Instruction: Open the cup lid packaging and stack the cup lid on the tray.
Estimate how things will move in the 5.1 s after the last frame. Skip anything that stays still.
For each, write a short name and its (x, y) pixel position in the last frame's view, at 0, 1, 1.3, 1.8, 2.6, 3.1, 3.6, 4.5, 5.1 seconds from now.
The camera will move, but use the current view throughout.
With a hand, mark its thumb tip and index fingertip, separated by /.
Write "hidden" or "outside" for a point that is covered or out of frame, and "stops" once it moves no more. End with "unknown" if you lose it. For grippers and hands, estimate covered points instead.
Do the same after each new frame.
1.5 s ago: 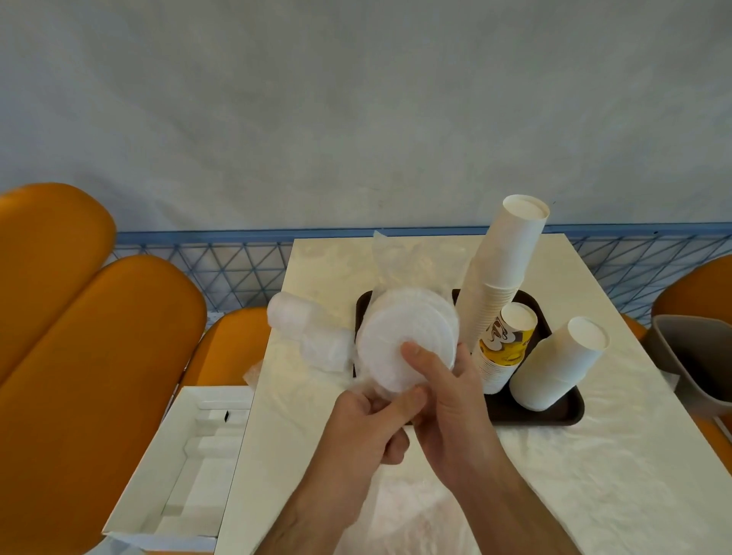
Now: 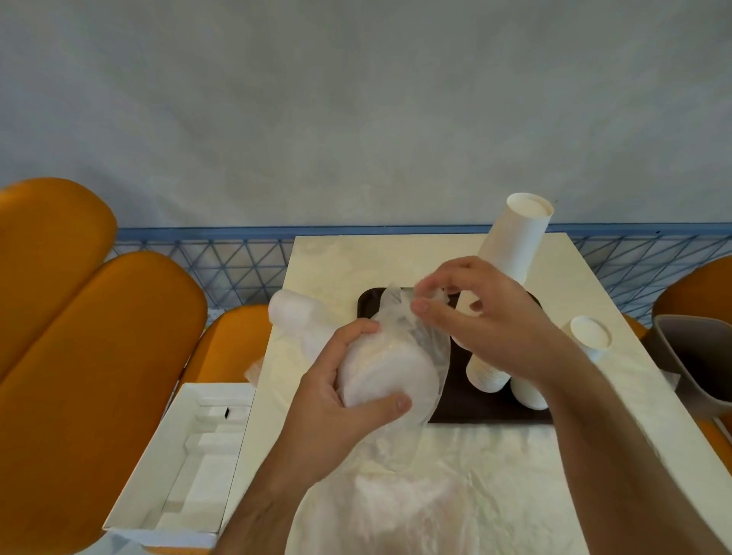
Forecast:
stack of cup lids in clear plastic sleeve: (389, 378) (374, 373) (364, 371) (369, 377) (389, 380) (376, 361) (373, 359) (375, 367) (367, 379)
left hand: (417, 399)/(383, 324) (384, 395)/(371, 346) (388, 393)/(363, 343) (380, 406)/(365, 353) (422, 420)/(395, 339) (416, 381)/(342, 325) (373, 342)/(350, 324) (346, 351)/(347, 327) (368, 369)/(343, 325)
right hand: (412, 303)/(411, 292) (412, 334)/(422, 330) (450, 300)/(423, 320) (409, 385)/(373, 331) (393, 415)/(367, 350) (402, 376)/(418, 309) (377, 368)/(377, 364) (396, 410)/(404, 410) (411, 363)/(408, 339)

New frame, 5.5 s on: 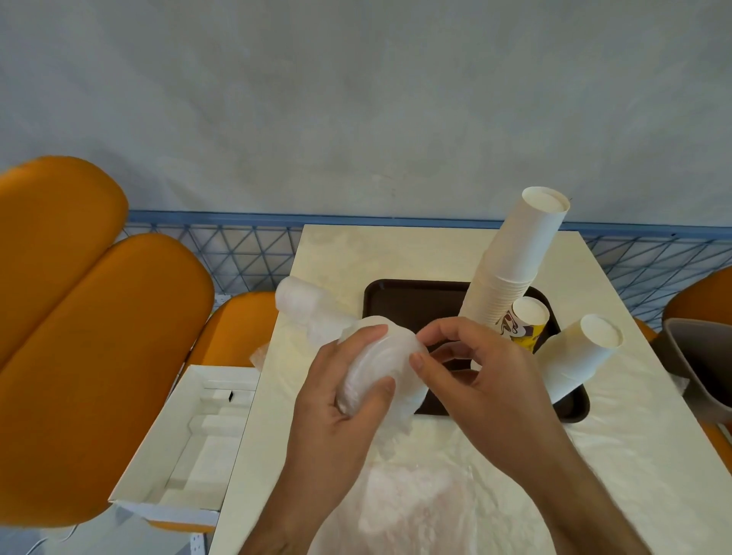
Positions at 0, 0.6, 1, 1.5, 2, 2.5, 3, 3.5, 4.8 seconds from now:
stack of cup lids in clear plastic sleeve: (381, 368) (384, 373) (384, 375) (381, 366) (385, 369) (384, 371) (353, 377) (344, 371) (359, 381)
translucent white cup lid: hidden hidden hidden hidden hidden (391, 384) (451, 366) (442, 383) (437, 359)
left hand: (394, 372)/(387, 324) (403, 377)/(386, 335) (401, 381)/(383, 333) (403, 380)/(395, 336) (411, 385)/(409, 332) (413, 395)/(414, 352) (353, 373)/(332, 391) (347, 372)/(328, 326) (329, 385)/(331, 368)
right hand: (415, 355)/(415, 339) (411, 368)/(421, 352) (414, 369)/(420, 351) (409, 372)/(405, 337) (405, 372)/(409, 351) (411, 373)/(431, 369) (460, 367)/(470, 345) (443, 394)/(443, 381) (396, 354)/(402, 351)

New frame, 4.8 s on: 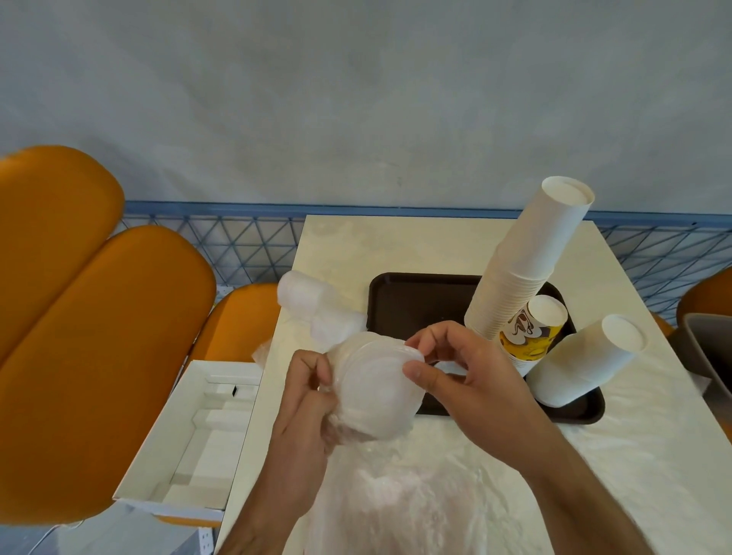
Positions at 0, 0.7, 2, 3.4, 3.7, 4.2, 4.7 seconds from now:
stack of cup lids in clear plastic sleeve: (366, 391) (373, 405) (351, 391) (385, 398) (387, 399) (381, 393) (381, 398)
translucent white cup lid: (383, 383) (402, 350) (448, 378) hidden (451, 383) stops
left hand: (334, 395)/(336, 377) (387, 380)/(372, 361) (342, 389)/(333, 389) (403, 406)/(393, 360) (398, 409)/(387, 355) (390, 394)/(382, 350) (393, 405)/(381, 360)
right hand: (405, 362)/(412, 359) (434, 348)/(431, 342) (433, 398)/(454, 371) (404, 381)/(408, 369) (404, 384)/(409, 369) (390, 406)/(402, 381) (397, 395)/(413, 381)

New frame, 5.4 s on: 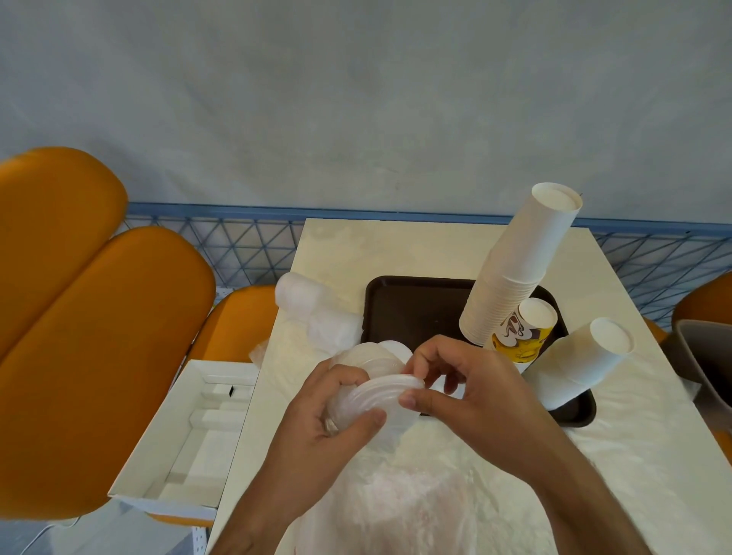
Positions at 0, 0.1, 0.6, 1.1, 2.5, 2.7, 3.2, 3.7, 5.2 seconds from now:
stack of cup lids in clear plastic sleeve: (373, 392) (373, 393) (381, 401) (389, 404) (374, 404) (372, 406) (368, 405) (361, 401) (343, 386)
translucent white cup lid: hidden hidden hidden hidden hidden (388, 398) (384, 388) (399, 341) (435, 378)
left hand: (387, 415)/(379, 371) (387, 414)/(380, 377) (396, 420)/(385, 381) (391, 416)/(380, 392) (400, 360)/(377, 365) (404, 376)/(379, 355) (393, 382)/(371, 347) (375, 376)/(365, 350) (353, 380)/(335, 352)
right hand: (396, 395)/(412, 384) (396, 398)/(416, 383) (408, 421)/(422, 411) (435, 391)/(416, 391) (395, 386)/(385, 398) (408, 373)/(402, 392) (400, 362)/(400, 371) (431, 329)/(425, 339) (427, 353)/(428, 342)

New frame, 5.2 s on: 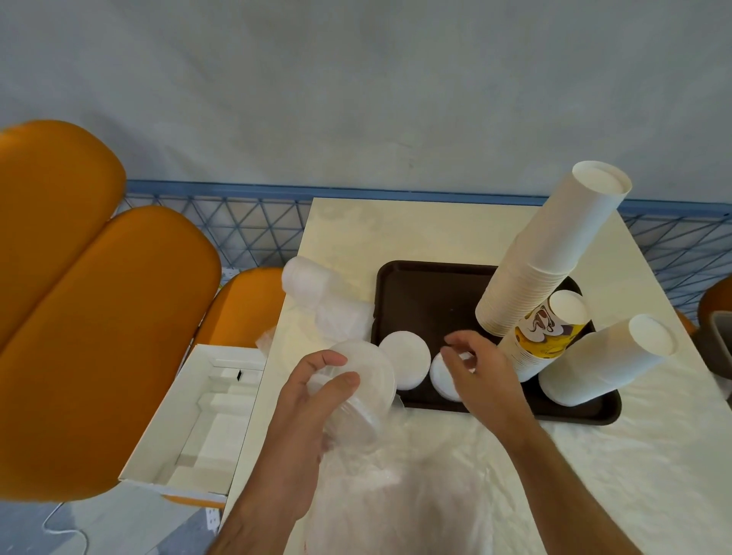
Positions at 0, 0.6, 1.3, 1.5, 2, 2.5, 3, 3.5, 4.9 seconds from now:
stack of cup lids in clear plastic sleeve: (357, 391) (371, 373) (360, 388) (359, 390) (363, 392) (352, 392) (349, 392) (369, 397) (368, 441)
translucent white cup lid: hidden hidden (410, 379) (404, 378) (472, 344) (454, 372) (453, 372) hidden hidden
left hand: (368, 386)/(348, 352) (337, 358)/(352, 344) (374, 386)/(349, 330) (376, 384)/(356, 332) (370, 390)/(343, 340) (345, 393)/(328, 342) (343, 393)/(325, 341) (371, 389)/(348, 346) (381, 411)/(374, 372)
right hand: (445, 348)/(446, 336) (379, 378)/(385, 383) (432, 352)/(434, 324) (382, 401)/(401, 351) (437, 361)/(471, 337) (434, 391)/(457, 365) (438, 396)/(457, 370) (408, 364)/(402, 345) (382, 446)/(398, 374)

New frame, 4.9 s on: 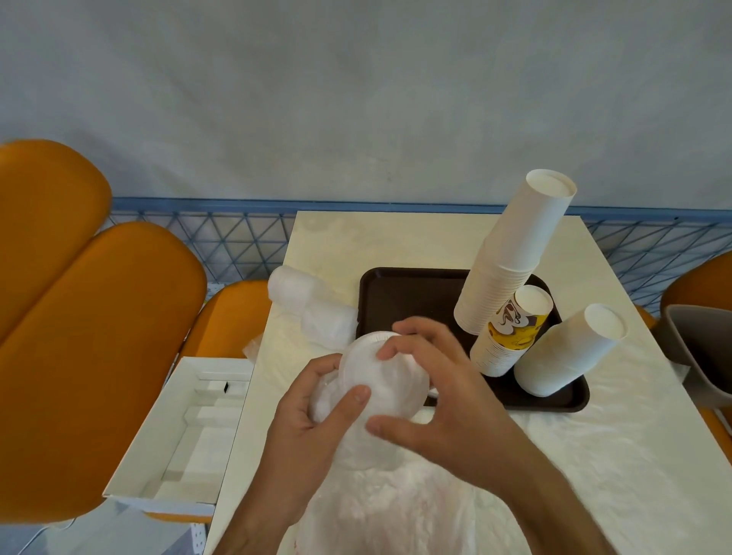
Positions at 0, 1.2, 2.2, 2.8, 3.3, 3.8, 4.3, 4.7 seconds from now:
stack of cup lids in clear plastic sleeve: (349, 418) (336, 404) (355, 396) (359, 410) (345, 416) (351, 424) (343, 401) (333, 399)
translucent white cup lid: (384, 375) (431, 368) hidden hidden hidden (433, 360) (433, 360) hidden
translucent white cup lid: hidden hidden hidden hidden (379, 386) (390, 397) (447, 345) (432, 368)
left hand: (360, 389)/(354, 357) (312, 371)/(314, 350) (363, 388)/(351, 343) (368, 401)/(359, 354) (349, 392)/(341, 354) (387, 392)/(372, 386) (353, 392)/(324, 341) (340, 399)/(325, 358)
right hand: (362, 423)/(376, 357) (416, 389)/(437, 355) (380, 371)/(378, 356) (384, 379)/(388, 373) (412, 363)/(403, 363) (362, 444)/(378, 373) (424, 363)/(450, 330) (418, 385)/(437, 351)

